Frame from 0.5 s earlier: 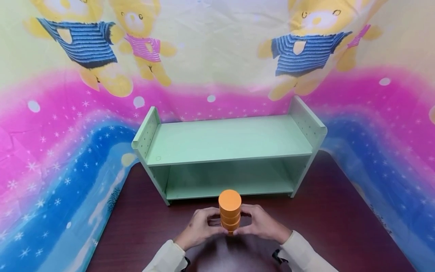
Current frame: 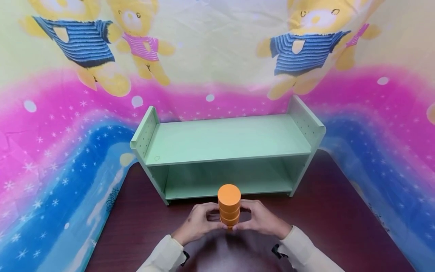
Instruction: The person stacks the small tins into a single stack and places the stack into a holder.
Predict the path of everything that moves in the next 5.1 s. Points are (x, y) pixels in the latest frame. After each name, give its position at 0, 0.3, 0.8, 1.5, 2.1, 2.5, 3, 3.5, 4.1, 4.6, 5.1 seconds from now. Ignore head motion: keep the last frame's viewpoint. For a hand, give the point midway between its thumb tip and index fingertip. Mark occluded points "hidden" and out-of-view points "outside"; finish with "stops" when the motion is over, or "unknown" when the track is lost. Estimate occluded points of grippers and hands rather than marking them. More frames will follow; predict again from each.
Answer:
stack of orange tins: (229, 206) (229, 204) (229, 198) (230, 190) (229, 183) (228, 174) (229, 164) (229, 155) (230, 142) (228, 133) (225, 129)
left hand: (231, 219) (231, 217) (231, 212) (231, 205) (229, 197) (228, 189) (229, 180) (228, 171) (229, 160) (228, 150) (226, 145)
right hand: (232, 218) (232, 216) (231, 211) (232, 204) (231, 196) (232, 188) (233, 179) (233, 171) (233, 160) (231, 151) (229, 145)

